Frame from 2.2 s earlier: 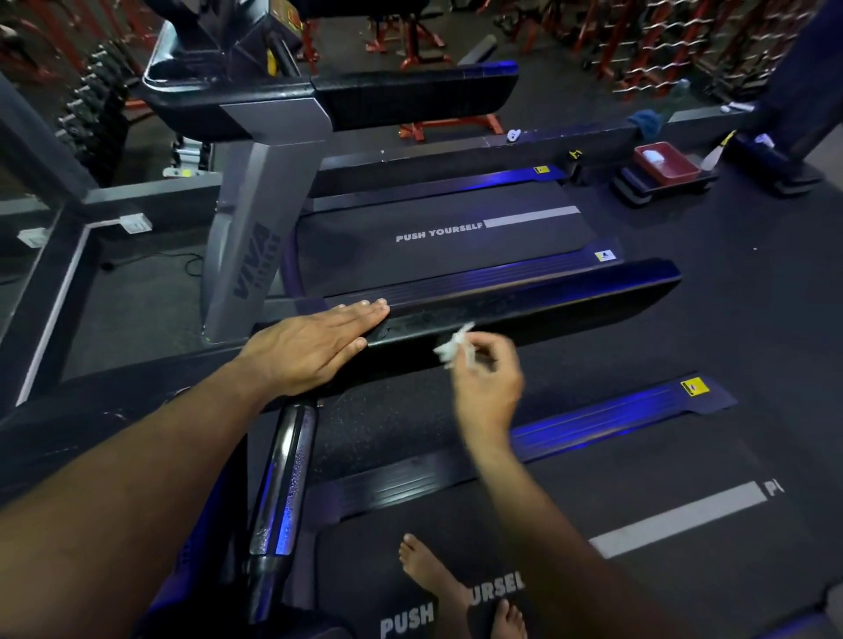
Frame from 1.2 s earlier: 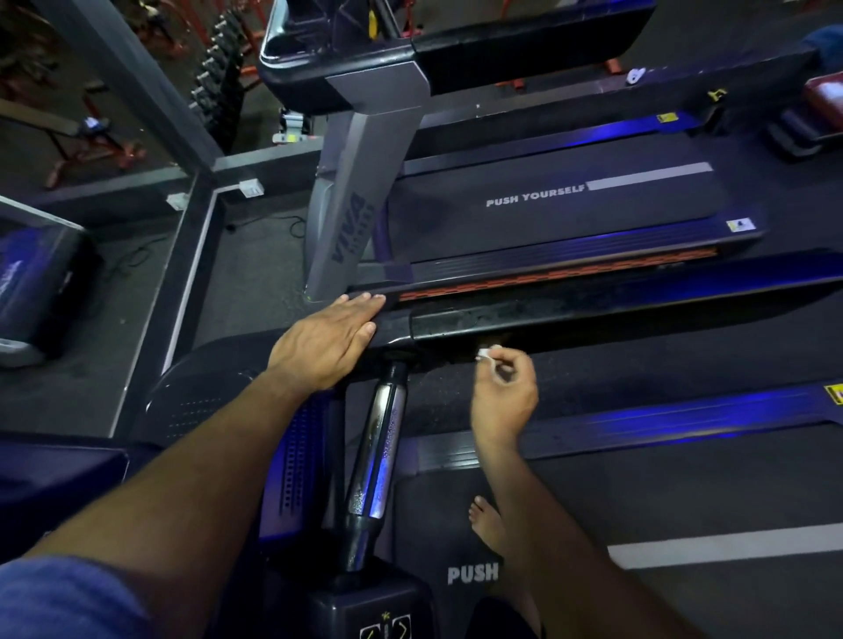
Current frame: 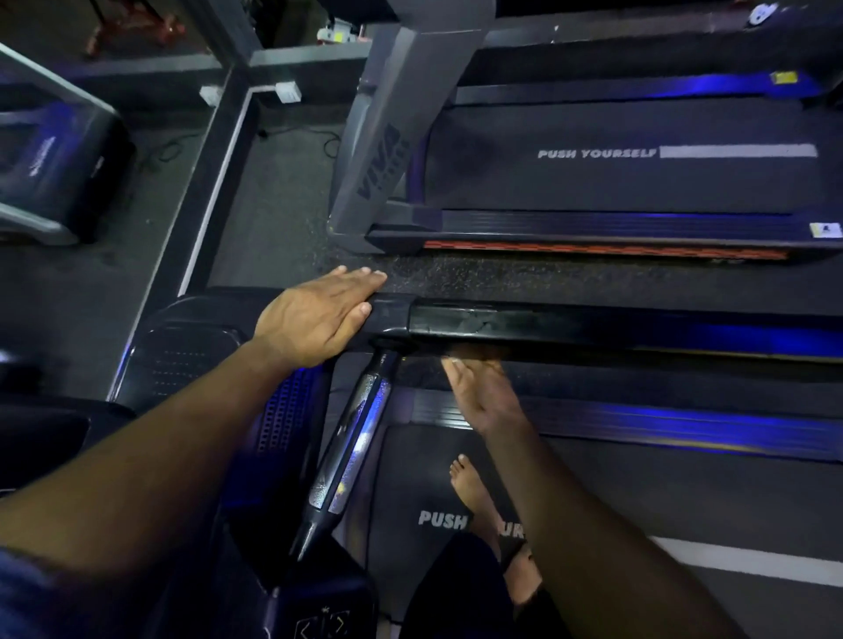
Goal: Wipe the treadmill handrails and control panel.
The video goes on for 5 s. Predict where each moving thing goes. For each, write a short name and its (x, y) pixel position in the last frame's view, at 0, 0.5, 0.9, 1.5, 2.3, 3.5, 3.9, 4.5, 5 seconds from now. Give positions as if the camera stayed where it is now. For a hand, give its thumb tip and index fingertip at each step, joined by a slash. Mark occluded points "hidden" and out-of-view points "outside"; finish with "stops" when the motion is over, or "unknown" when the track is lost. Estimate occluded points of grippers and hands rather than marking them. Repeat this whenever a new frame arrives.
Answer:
small white wipe: hidden (530, 366) (659, 347) outside outside (730, 310) (675, 313) (660, 309) (643, 304)
left hand: (363, 302)/(375, 273) (383, 296)/(388, 273) (575, 345)/(539, 299) (582, 343)/(537, 302) (587, 324)/(539, 299) (587, 317)/(531, 293) (586, 314)/(528, 293) (580, 315)/(522, 294) (480, 324)/(429, 299)
right hand: (472, 349)/(454, 339) (563, 369)/(563, 356) (720, 382)/(743, 360) outside outside (740, 313)/(725, 313) (671, 313)/(661, 314) (651, 310)/(644, 310) (649, 305)/(640, 307)

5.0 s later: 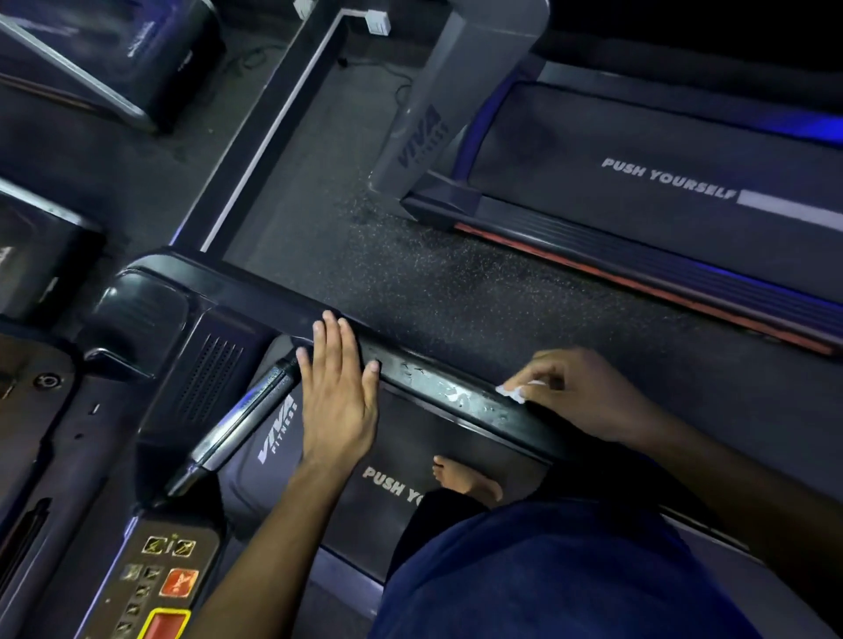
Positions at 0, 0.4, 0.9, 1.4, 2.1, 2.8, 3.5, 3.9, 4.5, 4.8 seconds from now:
small white wipe: (512, 391) (426, 349) (395, 330) (395, 340) (404, 347) (135, 559) outside outside outside outside
left hand: (369, 360)/(340, 322) (329, 342)/(308, 304) (319, 343)/(301, 302) (312, 343)/(300, 303) (254, 422)/(250, 369) outside outside outside outside outside
right hand: (519, 393)/(506, 394) (423, 352)/(419, 352) (395, 332)/(385, 331) (402, 340)/(392, 338) (400, 344)/(389, 356) (140, 542)/(113, 567) outside outside outside outside

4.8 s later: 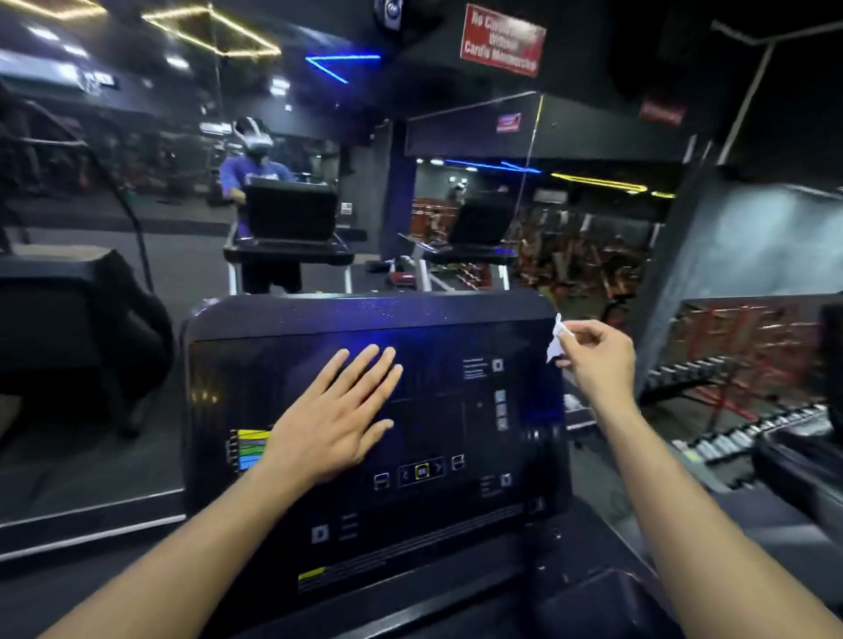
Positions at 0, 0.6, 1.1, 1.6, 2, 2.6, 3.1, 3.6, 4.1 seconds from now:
small white wipe: (556, 341) (524, 302) (425, 303) (257, 307) (158, 342) (304, 307) (521, 309) (542, 322) (559, 420)
left hand: (385, 417)/(387, 364) (381, 409)/(383, 356) (357, 418)/(355, 367) (270, 492)/(266, 434) (266, 501)/(262, 446) (285, 452)/(280, 401) (427, 400)/(439, 355) (438, 407)/(447, 366) (440, 406)/(447, 363)
right hand: (560, 331)/(558, 334) (524, 292)/(522, 299) (420, 293)/(420, 303) (252, 302)/(261, 310) (155, 332)/(165, 336) (304, 303)/(306, 306) (524, 311)/(524, 311) (558, 333)/(546, 324) (561, 444)/(548, 435)

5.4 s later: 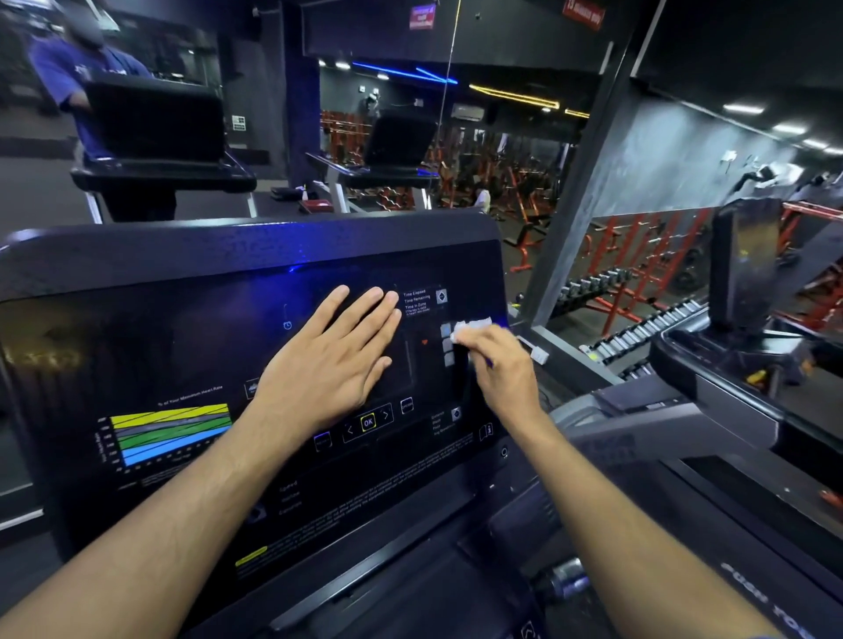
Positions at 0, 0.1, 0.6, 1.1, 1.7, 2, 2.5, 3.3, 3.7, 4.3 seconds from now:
small white wipe: (469, 328) (471, 369) (510, 420) (377, 491) (472, 421) (341, 481) (446, 394) (425, 377) (440, 359) (361, 353)
left hand: (384, 351)/(388, 302) (385, 353)/(387, 303) (363, 371)/(370, 320) (328, 421)/(333, 364) (328, 422)/(333, 366) (325, 421)/(332, 366) (321, 420)/(332, 366) (303, 417)/(325, 362) (261, 395)/(271, 336) (255, 394)/(261, 333)
right hand: (479, 346)/(460, 333) (478, 391)/(463, 381) (513, 429)/(509, 416) (377, 499)/(371, 491) (459, 429)/(459, 423) (339, 487)/(332, 481) (435, 398)/(430, 397) (413, 386)/(408, 382) (440, 364)/(437, 365) (373, 351)/(370, 353)

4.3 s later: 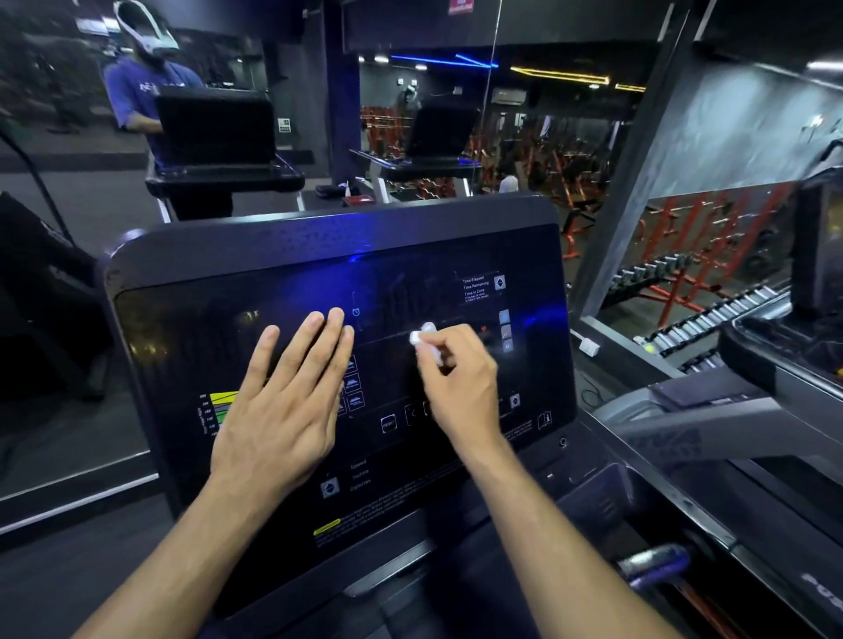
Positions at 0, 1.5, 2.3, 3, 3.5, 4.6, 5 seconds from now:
small white wipe: (424, 340) (510, 254) (350, 282) (367, 315) (379, 338) hidden hidden
left hand: (330, 377)/(335, 320) (328, 379)/(333, 325) (335, 483)/(287, 453) (345, 496)/(293, 474) (367, 508)/(312, 496) (396, 536)/(341, 533) (395, 537)/(340, 535)
right hand: (436, 338)/(433, 340) (510, 251)/(506, 256) (366, 304)/(370, 299) (379, 367)/(374, 369) (404, 358)/(400, 355) (333, 361)/(330, 367) (335, 439)/(329, 441)

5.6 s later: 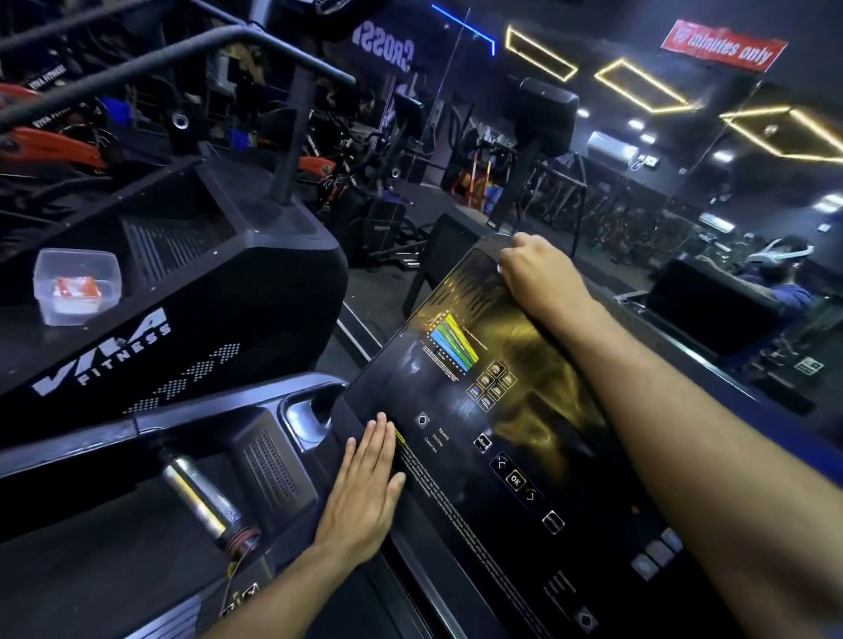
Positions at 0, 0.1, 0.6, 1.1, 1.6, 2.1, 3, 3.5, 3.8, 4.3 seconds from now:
left hand: (400, 471)/(390, 423) (398, 465)/(389, 418) (395, 468)/(390, 422) (393, 469)/(388, 423) (393, 467)/(388, 422) (358, 545)/(360, 488) (361, 550)/(366, 490) stops
right hand: (506, 271)/(509, 275) (488, 294)/(484, 294) (471, 292)/(465, 289) (401, 344)/(393, 335) (457, 310)/(455, 312) (365, 396)/(361, 395) (402, 468)/(395, 466) (424, 488)/(417, 483) (476, 453)/(466, 448) (449, 518)/(452, 528)

